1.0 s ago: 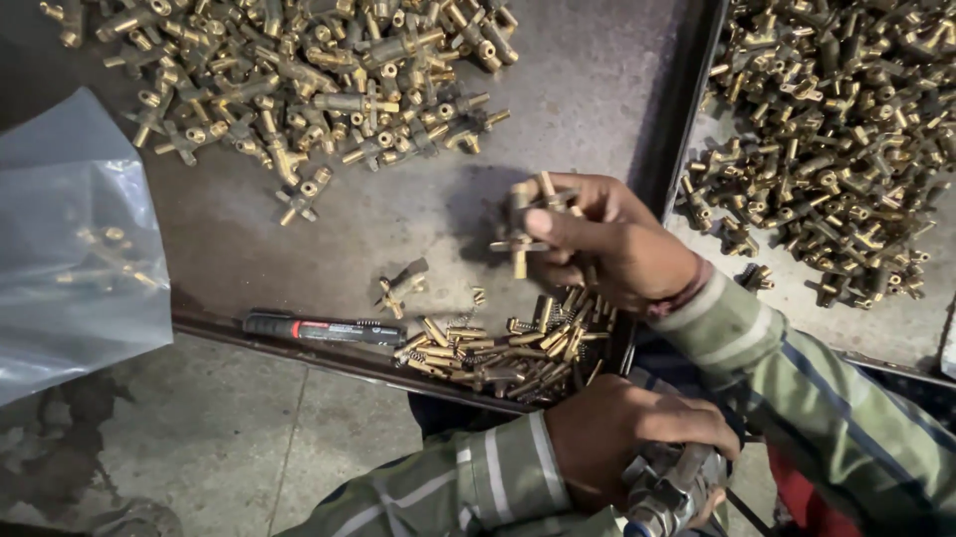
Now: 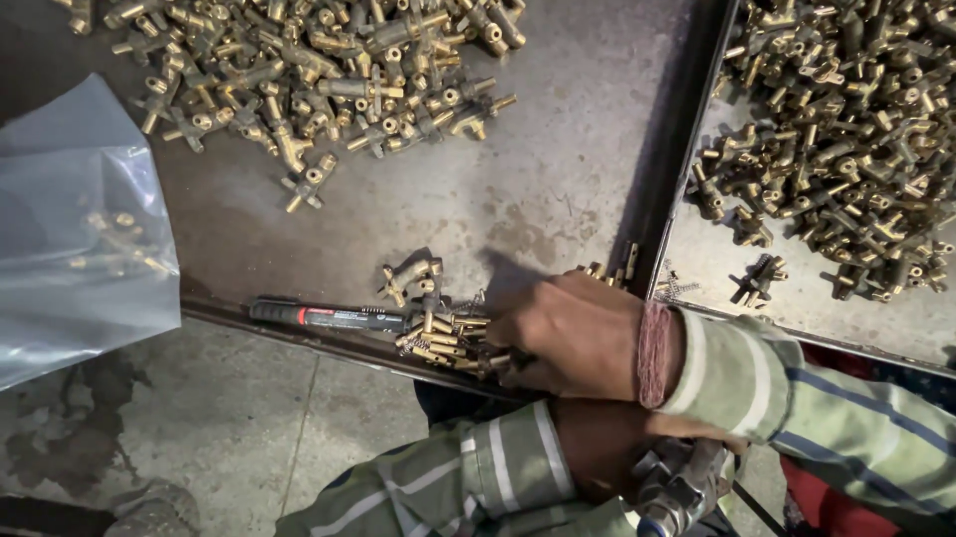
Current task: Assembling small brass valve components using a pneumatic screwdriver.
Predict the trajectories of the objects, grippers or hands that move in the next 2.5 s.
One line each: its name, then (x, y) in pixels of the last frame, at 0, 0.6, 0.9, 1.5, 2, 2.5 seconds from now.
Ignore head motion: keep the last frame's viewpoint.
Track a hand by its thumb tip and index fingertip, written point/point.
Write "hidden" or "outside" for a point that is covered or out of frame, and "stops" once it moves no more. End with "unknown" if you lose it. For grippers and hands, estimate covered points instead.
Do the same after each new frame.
silver pneumatic screwdriver: (680, 485) (676, 479) (662, 482) (707, 471) (720, 472) (723, 389)
handful of brass valves: hidden (576, 312) outside outside outside outside
left hand: (696, 496)/(732, 455) (710, 495)/(728, 455) (720, 497)/(738, 448) (751, 493)/(770, 448) (763, 499)/(785, 455) (801, 425)/(822, 376)
right hand: (514, 381)/(497, 346) (599, 340)/(584, 306) outside outside outside (806, 327)/(817, 303)

